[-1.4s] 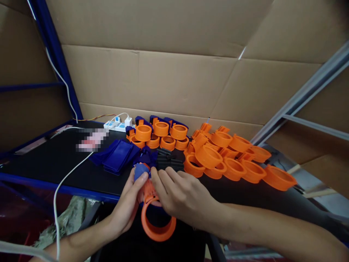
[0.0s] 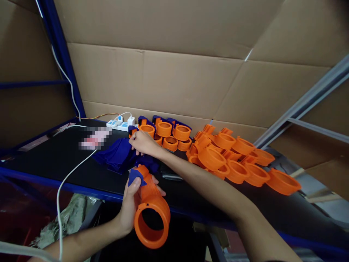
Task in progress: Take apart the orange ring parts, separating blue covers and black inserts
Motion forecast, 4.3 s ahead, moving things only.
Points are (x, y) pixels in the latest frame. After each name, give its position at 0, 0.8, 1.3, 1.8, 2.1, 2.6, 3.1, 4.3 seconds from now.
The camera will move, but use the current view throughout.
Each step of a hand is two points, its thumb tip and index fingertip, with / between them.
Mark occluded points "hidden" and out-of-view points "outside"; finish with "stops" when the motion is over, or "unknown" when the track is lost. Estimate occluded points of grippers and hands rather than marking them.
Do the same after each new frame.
orange ring body: (151, 213) (151, 210) (146, 204) (146, 201) (146, 202) (147, 198) (160, 211) (156, 231)
small blue side cap: (136, 177) (137, 174) (132, 169) (131, 167) (132, 167) (138, 161) (148, 165) (156, 148)
left hand: (139, 176)/(152, 179) (141, 173)/(155, 179) (135, 167)/(151, 172) (135, 164)/(152, 171) (135, 165)/(151, 171) (142, 162)/(149, 163) (145, 164)/(147, 161) (154, 172)/(152, 180)
right hand: (132, 140)/(132, 148) (130, 149)/(133, 148) (136, 148)/(131, 150) (137, 142)/(135, 145) (140, 142)/(137, 144) (148, 150)/(136, 149) (153, 172)/(150, 160) (158, 148)/(161, 149)

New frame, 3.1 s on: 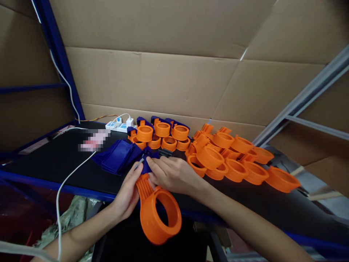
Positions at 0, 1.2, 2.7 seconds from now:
orange ring body: (158, 211) (154, 232) (153, 230)
small blue side cap: (146, 165) (154, 149) hidden
black insert: hidden (147, 177) (162, 179)
left hand: (143, 165)/(145, 161) (151, 172)/(150, 180) (161, 181)/(156, 179)
right hand: (150, 172)/(148, 160) (156, 148)/(160, 149) (171, 182)/(162, 172)

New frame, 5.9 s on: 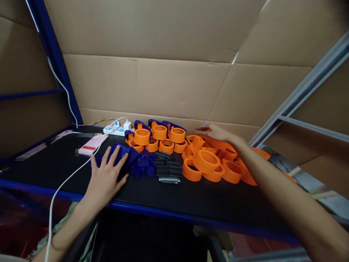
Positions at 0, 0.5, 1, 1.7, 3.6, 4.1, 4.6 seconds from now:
orange ring body: (177, 135) (177, 135) (177, 133) (150, 195) (134, 217) (134, 227) (133, 240)
curved blue cover: (177, 127) (177, 127) (175, 124) (148, 173) (155, 194) (103, 192) (98, 184)
small blue side cap: hidden hidden hidden (129, 165) (127, 178) (124, 197) (120, 224)
left hand: (125, 170)/(130, 152) (120, 163)/(123, 146) (124, 163)/(129, 151) (135, 165)/(144, 159) (126, 179)/(130, 167) unknown
right hand: (196, 132)/(193, 129) (189, 129)/(187, 125) (175, 135)/(173, 122) (150, 214)/(151, 172) (162, 210)/(146, 178) (108, 206)/(106, 192) (113, 199)/(111, 193)

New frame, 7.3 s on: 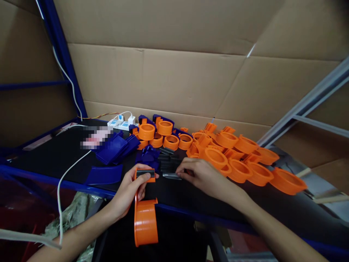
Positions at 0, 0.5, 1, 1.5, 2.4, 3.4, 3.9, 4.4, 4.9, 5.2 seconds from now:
orange ring body: (145, 218) (145, 220) (146, 220) (145, 221) (214, 123) hidden hidden hidden (188, 132) (188, 132)
orange ring body: (185, 141) (185, 141) (185, 141) (185, 141) (185, 141) (185, 141) (185, 141) (187, 137) (187, 141) (187, 151)
black insert: (146, 174) (147, 175) (175, 159) (166, 155) hidden hidden hidden hidden hidden hidden
left hand: (151, 172)/(151, 169) (153, 174)/(153, 171) (153, 174)/(154, 173) (151, 174)/(152, 172) (149, 170)/(156, 163) (154, 174)/(162, 175) (155, 175)/(162, 176) (155, 176)/(163, 177) (154, 176)/(162, 177) (147, 174)/(155, 159)
right hand: (180, 171)/(178, 173) (177, 173)/(171, 171) (178, 163)/(173, 156) (165, 156)/(161, 152) (212, 127)/(208, 116) unknown

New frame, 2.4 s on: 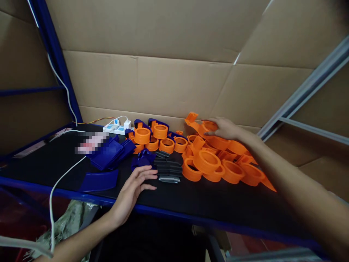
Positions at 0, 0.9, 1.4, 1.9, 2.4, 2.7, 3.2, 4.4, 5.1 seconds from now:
orange ring body: (203, 127) hidden hidden hidden (181, 135) stops
orange ring body: (181, 144) (181, 144) (181, 144) (181, 140) (179, 145) (174, 156) (158, 217) (154, 203) (150, 242)
curved blue cover: hidden hidden hidden hidden hidden (175, 134) hidden (156, 166) (102, 176)
small blue side cap: hidden hidden hidden hidden hidden (162, 127) (142, 176) (128, 173) (131, 223)
left hand: (143, 174)/(151, 167) (149, 178)/(157, 179) (150, 179)/(157, 180) (150, 180)/(158, 181) (149, 180)/(158, 180) (141, 178)/(150, 163) (144, 178)/(145, 176) (132, 174)/(140, 169) (129, 225)/(148, 202)

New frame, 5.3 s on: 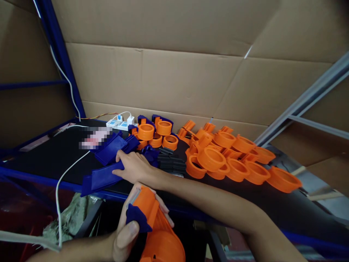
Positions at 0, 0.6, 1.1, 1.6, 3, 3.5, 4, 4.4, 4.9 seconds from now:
orange ring body: (158, 237) (151, 231) (162, 225) (165, 221) (155, 220) (154, 224) (151, 223) stops
small blue side cap: (137, 217) (131, 197) (147, 177) (150, 167) (169, 147) (149, 148) hidden hidden hidden
black insert: hidden hidden hidden hidden (139, 171) (145, 173) (150, 175) (150, 174) (163, 173)
serrated metal blade: (135, 196) hidden hidden (139, 167) (133, 167) (144, 168) (158, 170) (169, 174) hidden
left hand: (132, 218)/(152, 193) (129, 196)/(146, 181) (141, 173)/(148, 170) (142, 167)/(144, 176) (139, 168)/(143, 175) (149, 174)/(150, 172) (155, 175)/(153, 171) (154, 175)/(153, 170) (159, 175)/(156, 172)
right hand: (114, 171)/(118, 159) (127, 151)/(130, 153) (155, 183)/(151, 173) (155, 172)/(153, 165) (166, 157)/(161, 149) (156, 151)/(151, 148) (167, 167)/(166, 169) (177, 173)/(175, 174) (168, 175)/(160, 168)

